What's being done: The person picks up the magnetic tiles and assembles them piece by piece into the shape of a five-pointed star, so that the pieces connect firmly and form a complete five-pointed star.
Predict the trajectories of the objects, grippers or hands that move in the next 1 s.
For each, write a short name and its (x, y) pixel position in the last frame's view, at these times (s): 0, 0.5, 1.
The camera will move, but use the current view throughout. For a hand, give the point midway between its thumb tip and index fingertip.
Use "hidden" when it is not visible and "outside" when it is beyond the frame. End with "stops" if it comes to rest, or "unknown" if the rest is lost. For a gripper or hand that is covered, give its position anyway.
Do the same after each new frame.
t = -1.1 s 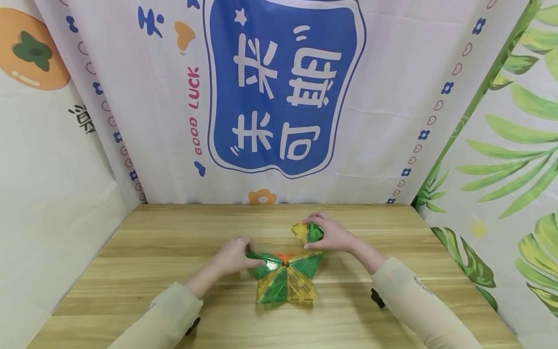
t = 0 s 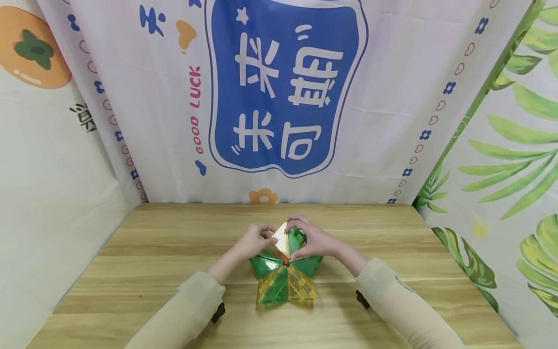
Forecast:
right hand: (281, 244) (284, 226) (283, 228)

